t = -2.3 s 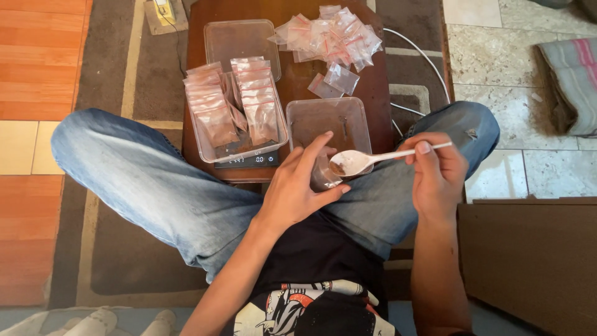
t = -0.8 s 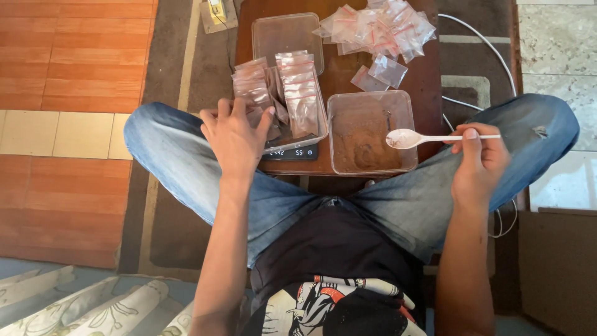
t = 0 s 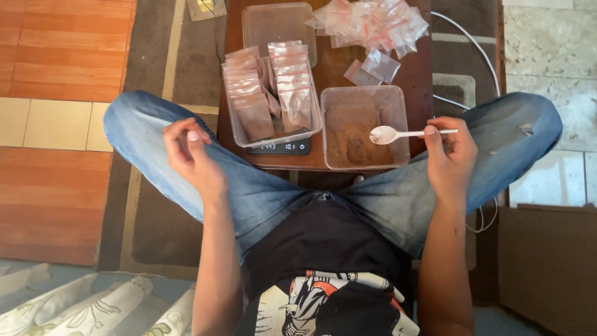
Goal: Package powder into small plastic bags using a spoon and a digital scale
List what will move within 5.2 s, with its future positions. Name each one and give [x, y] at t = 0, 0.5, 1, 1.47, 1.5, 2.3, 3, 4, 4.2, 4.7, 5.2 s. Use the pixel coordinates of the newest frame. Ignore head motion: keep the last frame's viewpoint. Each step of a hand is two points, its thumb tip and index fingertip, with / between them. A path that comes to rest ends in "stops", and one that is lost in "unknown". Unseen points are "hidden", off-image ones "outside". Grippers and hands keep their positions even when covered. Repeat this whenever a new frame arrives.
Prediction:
empty clear zip bag: hidden hidden hidden hidden hidden [402, 27] [359, 175] [339, 162] [444, 75] [403, 32] hidden
left hand: [191, 129]/[193, 121] [187, 131]/[193, 124] [189, 133]/[195, 128] [185, 137]/[192, 132] [185, 137]/[192, 132] [188, 135]/[193, 130] [312, 212]/[295, 157] [300, 174]/[327, 129] [277, 189]/[302, 146] [144, 182]/[161, 154] [132, 191]/[146, 161]
right hand: [431, 125]/[431, 122] [420, 125]/[420, 122] [443, 73]/[465, 57] [413, 28]/[420, 17] [410, 31]/[415, 21] [403, 22]/[405, 20] [366, 160]/[363, 156] [367, 177]/[360, 172] [460, 103]/[455, 100] [417, 35]/[415, 34] [362, 41]/[361, 23]

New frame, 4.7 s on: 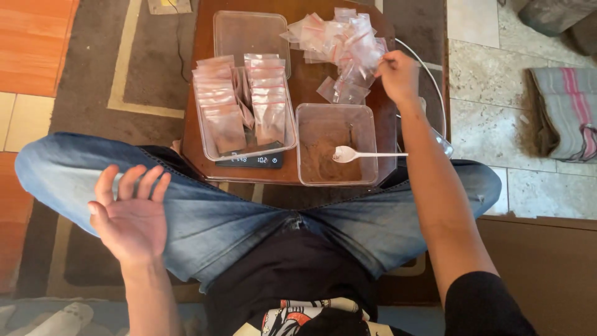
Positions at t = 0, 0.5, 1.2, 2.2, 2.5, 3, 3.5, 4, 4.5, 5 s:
small clear zip bag: hidden hidden hidden [348, 110] [313, 199] [317, 203] [316, 215] [314, 215] [309, 216] [318, 227]
left hand: [91, 203]/[113, 169] [74, 212]/[92, 176] [78, 206]/[97, 172] [155, 199]/[166, 170] [307, 212]/[307, 186] [317, 204]/[310, 211] [329, 214]/[311, 217] [331, 225]/[323, 195] [326, 230]/[309, 175] [315, 215]/[317, 181]
right hand: [381, 61]/[379, 61] [332, 62]/[331, 45] [320, 69]/[322, 60] [368, 110]/[374, 104] [328, 193]/[330, 187] [335, 205]/[336, 199] [318, 220]/[326, 221] [323, 218]/[330, 222] [329, 220]/[334, 224] [326, 222]/[328, 220]

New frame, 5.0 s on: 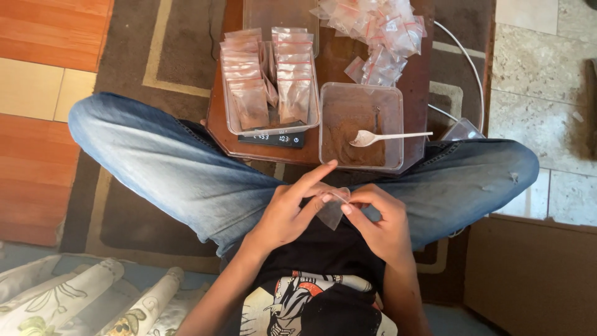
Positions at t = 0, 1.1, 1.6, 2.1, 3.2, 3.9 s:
small clear zip bag: [333, 207] [327, 189] [330, 198] [328, 196] [331, 200] [324, 207]
left hand: [331, 195]/[335, 160] [335, 196]/[334, 167] [329, 193]/[327, 200] [327, 192]/[327, 193] [328, 197]/[326, 204] [331, 205]/[324, 207]
right hand: [342, 203]/[344, 202] [337, 195]/[338, 192] [352, 195]/[356, 186] [345, 192]/[347, 187] [340, 200]/[341, 201] [339, 199]/[341, 196]

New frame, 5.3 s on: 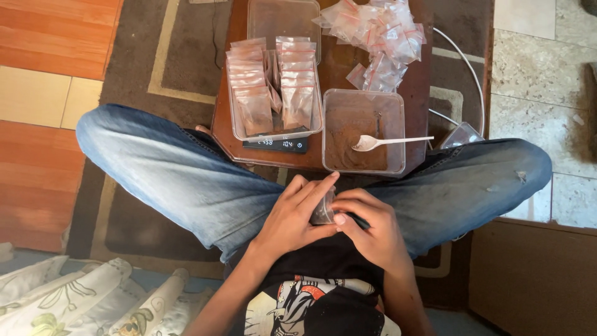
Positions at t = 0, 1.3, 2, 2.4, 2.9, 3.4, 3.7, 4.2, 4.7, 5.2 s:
white plastic spoon: [386, 142] [386, 142] [374, 139] [391, 144] [415, 137] [406, 150] [407, 153] [378, 149] [398, 150] [424, 145]
small clear zip bag: [325, 207] [305, 198] [310, 198] [323, 181] [346, 155] [356, 152] [356, 155] [324, 152] [335, 158] [348, 151]
left hand: [341, 225]/[335, 175] [319, 212]/[310, 176] [319, 213]/[314, 177] [335, 194]/[326, 151] [361, 169]/[352, 130] [368, 163]/[366, 126] [365, 168]/[362, 130] [341, 167]/[323, 129] [348, 171]/[339, 137] [361, 165]/[353, 128]
right hand: [335, 213]/[330, 211] [417, 152]/[431, 142] [395, 135]/[390, 135] [427, 140]/[419, 139] [463, 138]/[455, 135] [453, 149]/[444, 150] [462, 157]/[453, 155] [412, 149]/[405, 148] [439, 151]/[431, 149] [480, 150]/[473, 148]

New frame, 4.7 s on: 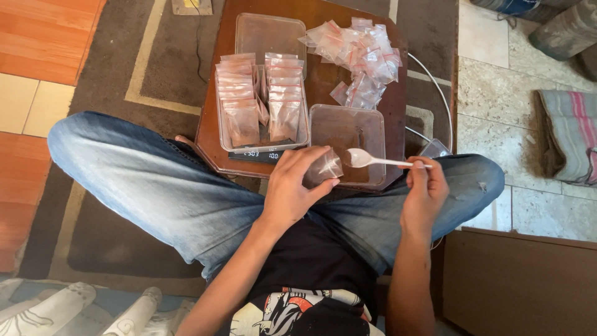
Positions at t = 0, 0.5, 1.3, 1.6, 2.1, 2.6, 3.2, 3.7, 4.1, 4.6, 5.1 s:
white plastic spoon: [382, 161] [406, 157] [385, 165] [395, 152] [365, 164] [404, 153] [395, 161] [371, 161] [360, 165] [403, 159] [375, 173]
small clear zip bag: [324, 168] [336, 162] [338, 167] [321, 157] [309, 161] [335, 161] [335, 162] [304, 147] [312, 150] [332, 165] [336, 169]
left hand: [335, 181]/[327, 148] [348, 175]/[341, 140] [351, 179]/[346, 144] [337, 171]/[319, 132] [319, 172]/[304, 136] [346, 175]/[337, 137] [348, 175]/[338, 138] [311, 159]/[294, 127] [321, 164]/[309, 132] [345, 176]/[335, 143] [350, 180]/[348, 151]
right hand: [418, 164]/[411, 161] [454, 163]/[448, 161] [434, 166]/[425, 163] [438, 156]/[433, 153] [397, 162]/[389, 161] [453, 160]/[447, 155] [445, 170]/[436, 165] [407, 163]/[397, 160] [391, 162]/[382, 161] [452, 167]/[447, 161] [412, 177]/[399, 173]

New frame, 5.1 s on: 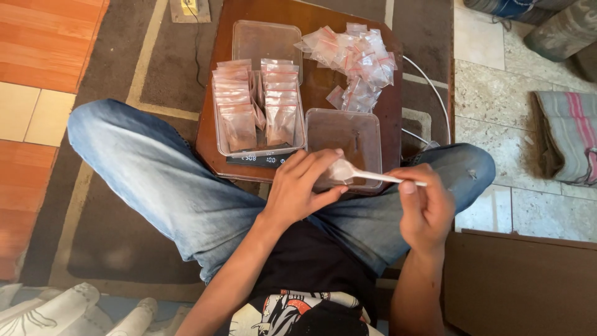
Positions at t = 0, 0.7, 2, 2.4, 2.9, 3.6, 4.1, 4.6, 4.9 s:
white plastic spoon: [369, 175] [390, 166] [384, 166] [376, 176] [355, 167] [400, 163] [370, 175] [357, 165] [361, 169]
small clear zip bag: [331, 173] [304, 170] [332, 171] [328, 174] [288, 159] [326, 168] [324, 176] [293, 157] [310, 166]
left hand: [345, 183]/[342, 154] [320, 187]/[300, 150] [343, 178]/[342, 149] [340, 183]/[340, 158] [298, 175]/[274, 143] [336, 178]/[329, 148] [336, 184]/[333, 160] [299, 171]/[279, 138] [322, 178]/[304, 144]
right hand: [405, 179]/[393, 176] [435, 172]/[424, 169] [434, 165]/[422, 162] [418, 181]/[407, 174] [385, 168]/[376, 166] [450, 170]/[441, 165] [417, 175]/[404, 173] [385, 167]/[378, 164] [394, 165]/[385, 164]

